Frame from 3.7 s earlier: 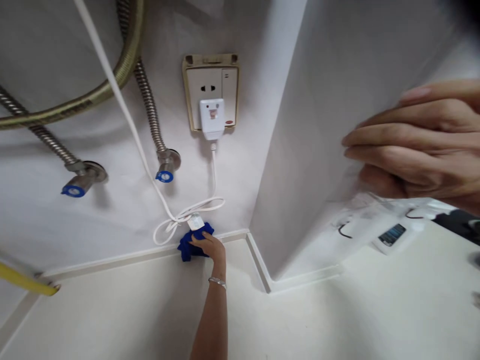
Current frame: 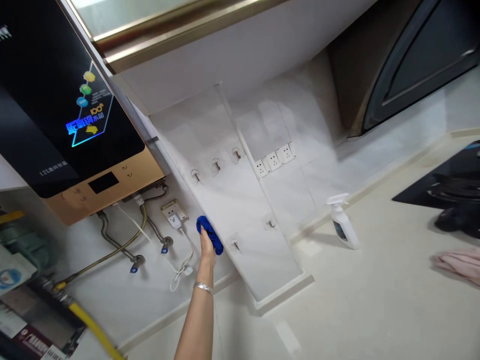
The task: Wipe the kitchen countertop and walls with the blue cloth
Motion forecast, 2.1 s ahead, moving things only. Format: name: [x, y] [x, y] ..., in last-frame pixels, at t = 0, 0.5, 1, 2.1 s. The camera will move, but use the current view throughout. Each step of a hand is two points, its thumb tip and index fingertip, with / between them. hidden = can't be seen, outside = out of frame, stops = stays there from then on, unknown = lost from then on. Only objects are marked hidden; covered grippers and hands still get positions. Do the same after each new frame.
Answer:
blue cloth: [211, 235] [245, 289] [274, 323] outside
left hand: [201, 225]/[208, 222] [234, 274]/[240, 274] [261, 297]/[266, 301] outside

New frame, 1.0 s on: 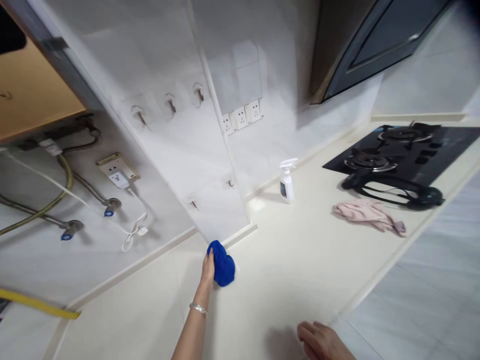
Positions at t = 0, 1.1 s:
blue cloth: [221, 264] [243, 292]
left hand: [212, 247]/[216, 249] outside
right hand: [309, 341]/[303, 350] [237, 310]/[233, 292]

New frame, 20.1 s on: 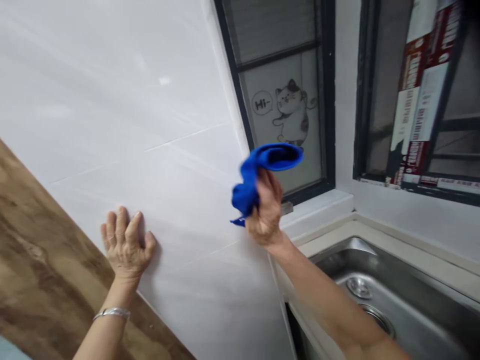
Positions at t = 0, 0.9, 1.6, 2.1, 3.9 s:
blue cloth: hidden [188, 263] [115, 203] [185, 304] [168, 21]
left hand: [151, 232]/[137, 214] [120, 309]/[121, 291] [83, 301]/[99, 275] [91, 253]/[98, 233] [108, 238]/[101, 229]

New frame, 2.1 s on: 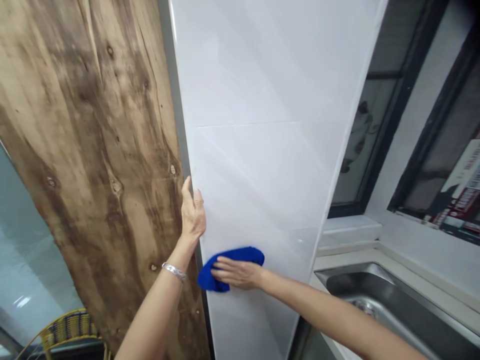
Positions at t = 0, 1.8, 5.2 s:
blue cloth: [229, 268] [341, 12] [347, 124]
right hand: [227, 278]/[219, 279] [334, 23]/[327, 14] [350, 98]/[339, 113]

